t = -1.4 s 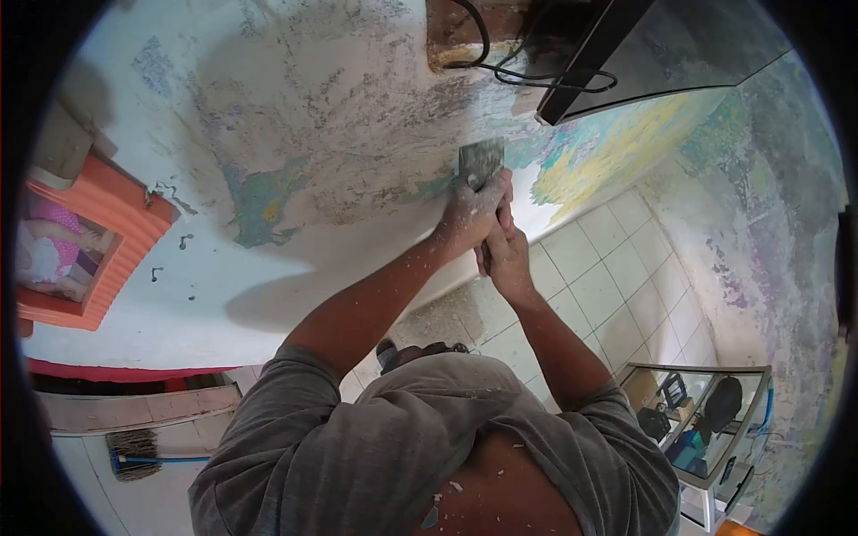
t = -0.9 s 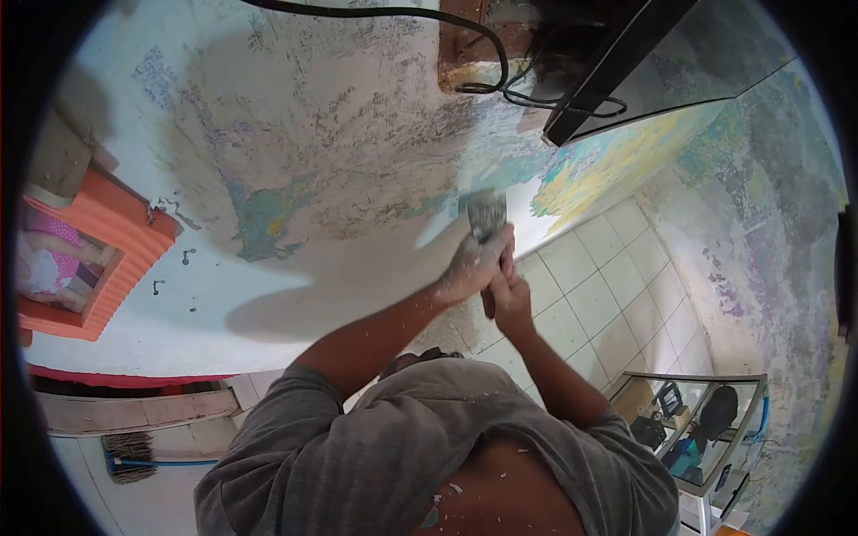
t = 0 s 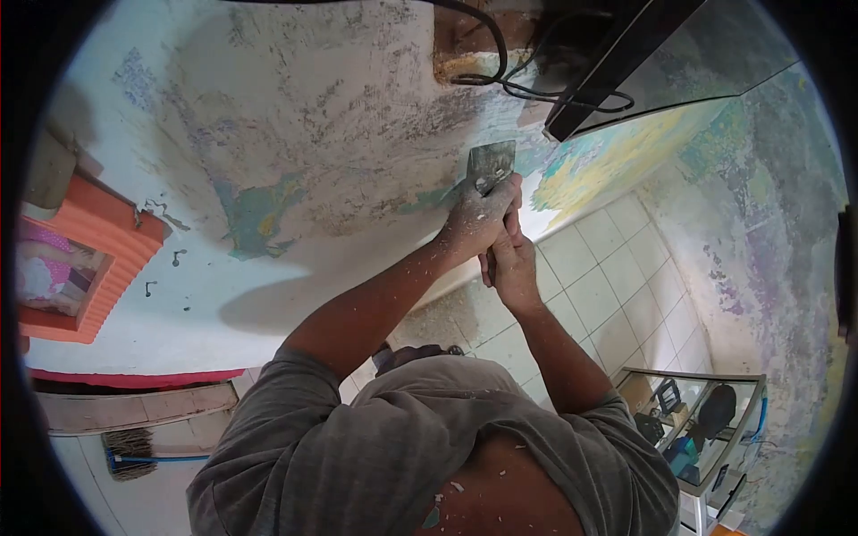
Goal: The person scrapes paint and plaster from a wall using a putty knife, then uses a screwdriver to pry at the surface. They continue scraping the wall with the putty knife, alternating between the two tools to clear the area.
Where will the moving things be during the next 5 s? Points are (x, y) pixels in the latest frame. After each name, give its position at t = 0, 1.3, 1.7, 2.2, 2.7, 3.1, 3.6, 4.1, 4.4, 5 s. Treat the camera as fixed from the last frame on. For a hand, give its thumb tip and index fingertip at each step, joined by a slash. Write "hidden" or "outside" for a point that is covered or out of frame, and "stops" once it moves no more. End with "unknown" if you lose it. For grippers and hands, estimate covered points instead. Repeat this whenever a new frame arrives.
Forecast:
metal putty knife with dark handle: (491, 194) (494, 216) (494, 213) (491, 240) (497, 216) (480, 254) (491, 256) (410, 297) (341, 325) (317, 298)
left hand: (513, 186)/(508, 221) (517, 202)/(513, 231) (515, 195)/(511, 229) (515, 216)/(512, 243) (520, 201)/(515, 227) (497, 238)/(497, 258) (501, 248)/(506, 264) (381, 287)/(413, 296) (299, 308)/(336, 313) (267, 285)/(311, 278)
right hand: (496, 228)/(487, 259) (503, 244)/(490, 254) (501, 236)/(492, 266) (500, 255)/(487, 261) (506, 238)/(488, 251) (488, 281)/(481, 291) (488, 300)/(485, 295) (454, 346)/(442, 309) (390, 364)/(375, 323) (373, 330)/(357, 288)

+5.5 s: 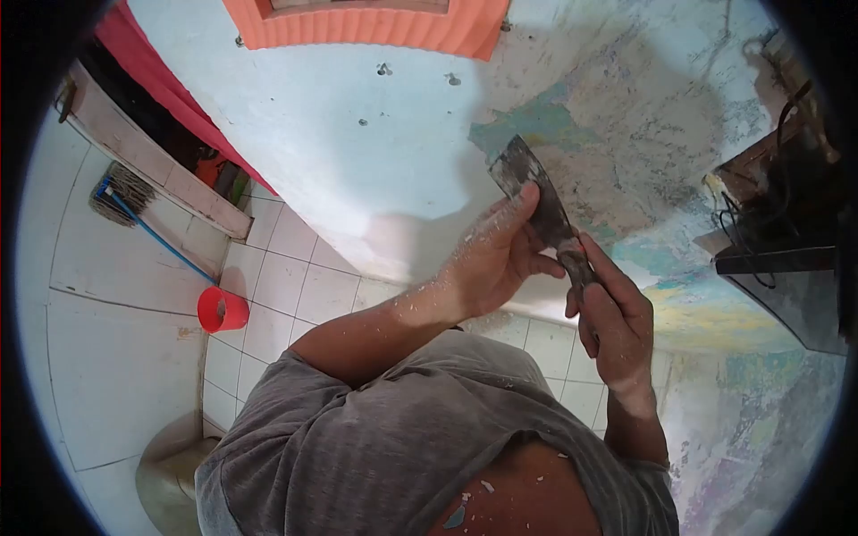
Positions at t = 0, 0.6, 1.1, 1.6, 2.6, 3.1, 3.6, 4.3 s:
metal putty knife with dark handle: (551, 222) (513, 187) (547, 212) (517, 165) (570, 196) (589, 183) (591, 190) (594, 214)
left hand: (512, 174)/(555, 187) (478, 149)/(520, 160) (511, 162)/(545, 177) (482, 128)/(526, 144) (551, 144)/(572, 172) (580, 139)/(589, 173) (584, 120)/(590, 154) (594, 152)/(598, 185)
right hand: (587, 279)/(578, 229) (561, 248)/(546, 202) (578, 277)/(568, 225) (569, 247)/(559, 187) (604, 267)/(599, 210) (605, 265)/(604, 205) (597, 265)/(601, 203) (592, 266)/(604, 209)

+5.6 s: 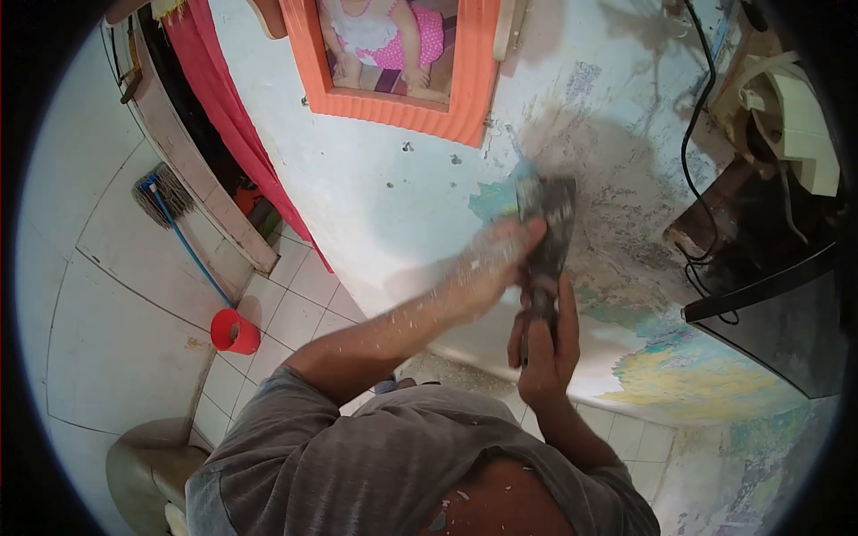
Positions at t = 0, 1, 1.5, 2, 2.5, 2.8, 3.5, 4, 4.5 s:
metal putty knife with dark handle: (544, 257) (552, 249) (566, 254) (552, 253) (540, 227) (544, 213) (535, 220) (546, 243) (543, 228)
left hand: (534, 209)/(550, 232) (490, 179)/(513, 196) (483, 131)/(505, 133) (491, 212)/(510, 222) (521, 191)/(540, 208) (516, 181)/(539, 197) (506, 186)/(534, 205) (523, 202)/(546, 223) (512, 192)/(537, 213)
right hand: (541, 317)/(564, 263) (551, 304)/(568, 254) (563, 311)/(579, 263) (557, 310)/(569, 263) (545, 291)/(560, 241) stops

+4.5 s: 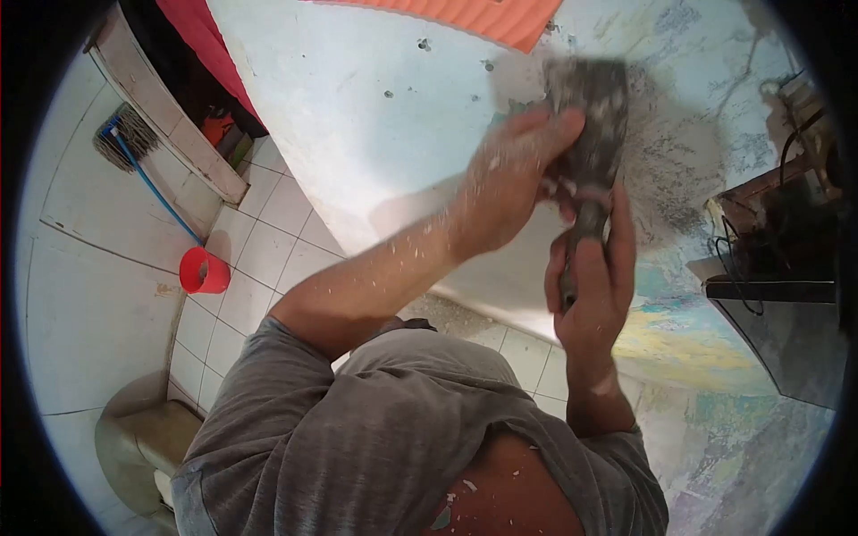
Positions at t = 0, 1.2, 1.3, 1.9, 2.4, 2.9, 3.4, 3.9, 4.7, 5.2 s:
metal putty knife with dark handle: (593, 167) (556, 195) (556, 198) (558, 169) (563, 195) (605, 173) (514, 176) (582, 149) (512, 219) (526, 192)
left hand: (568, 116)/(587, 148) (544, 145)/(558, 166) (544, 149)/(558, 169) (545, 120)/(558, 145) (552, 138)/(563, 161) (587, 130)/(596, 163) (501, 165)/(515, 178) (448, 242)/(457, 251) (494, 197)/(514, 217) (573, 182)/(544, 221)
right hand: (592, 242)/(608, 187) (552, 255)/(572, 208) (556, 254)/(575, 207) (555, 240)/(574, 183) (560, 254)/(580, 199) (572, 235)/(610, 186) (532, 232)/(544, 188) (551, 208)/(579, 163) (519, 259)/(494, 242) (517, 225)/(507, 206)

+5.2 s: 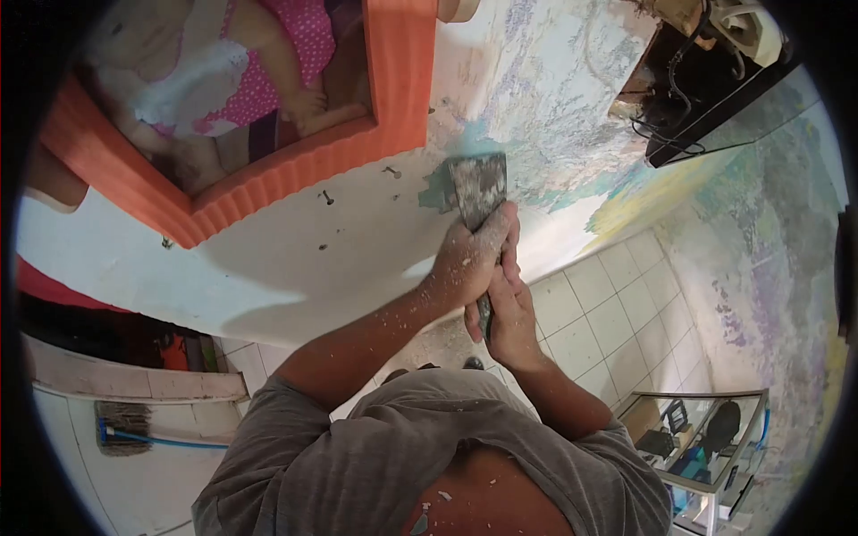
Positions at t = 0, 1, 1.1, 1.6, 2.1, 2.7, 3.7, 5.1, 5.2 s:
metal putty knife with dark handle: (485, 230) (520, 196) (521, 194) (531, 174) (546, 142) (548, 160) (578, 116) (526, 161) (544, 137)
left hand: (514, 197)/(516, 239) (558, 157)/(557, 204) (553, 160)/(552, 213) (579, 140)/(573, 193) (588, 116)/(583, 166) (590, 109)/(585, 169) (629, 88)/(619, 121) (575, 74)/(571, 122) (569, 67)/(567, 105)
right hand: (501, 259)/(477, 247) (542, 229)/(522, 205) (539, 233)/(517, 216) (553, 207)/(522, 240) (562, 185)/(533, 230) (565, 201)/(548, 227) (606, 167)/(565, 183) (559, 219)/(514, 194) (571, 210)/(524, 187)

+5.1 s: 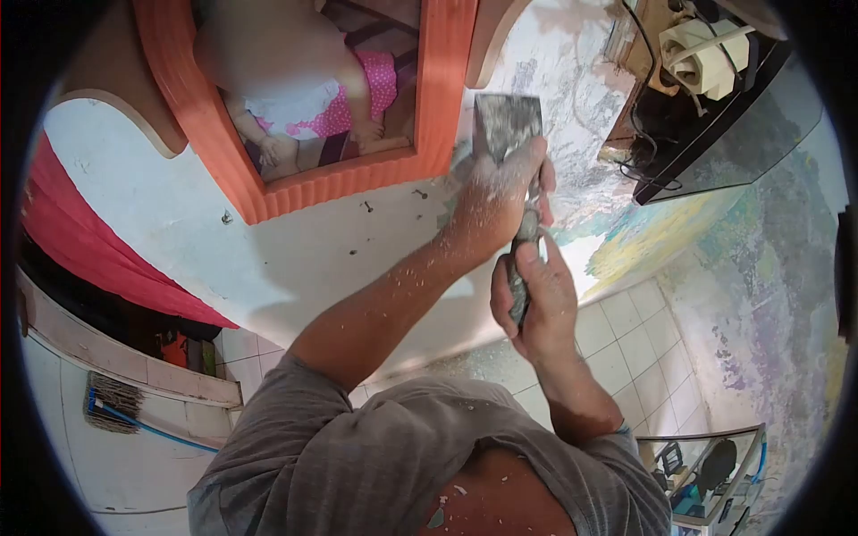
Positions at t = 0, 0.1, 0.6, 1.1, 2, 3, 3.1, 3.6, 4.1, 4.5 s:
metal putty knife with dark handle: (519, 188) (532, 171) (526, 193) (503, 220) (495, 284) (576, 217) (535, 264) (486, 279) (424, 283) (426, 283)
left hand: (554, 125)/(554, 160) (552, 119)/(552, 148) (547, 144)/(554, 182) (529, 153)/(535, 193) (512, 259)/(513, 285) (378, 288)/(385, 284) (378, 287)/(385, 284) (367, 316)/(377, 292) (353, 336)/(368, 325) (364, 329)/(381, 317)
right hand: (540, 229)/(510, 214) (548, 221)/(518, 208) (543, 239)/(518, 229) (517, 253)/(495, 238) (511, 321)/(497, 316) (568, 265)/(580, 240) (534, 294)/(546, 271) (468, 304)/(490, 287) (409, 313)/(434, 289) (412, 315)/(439, 286)

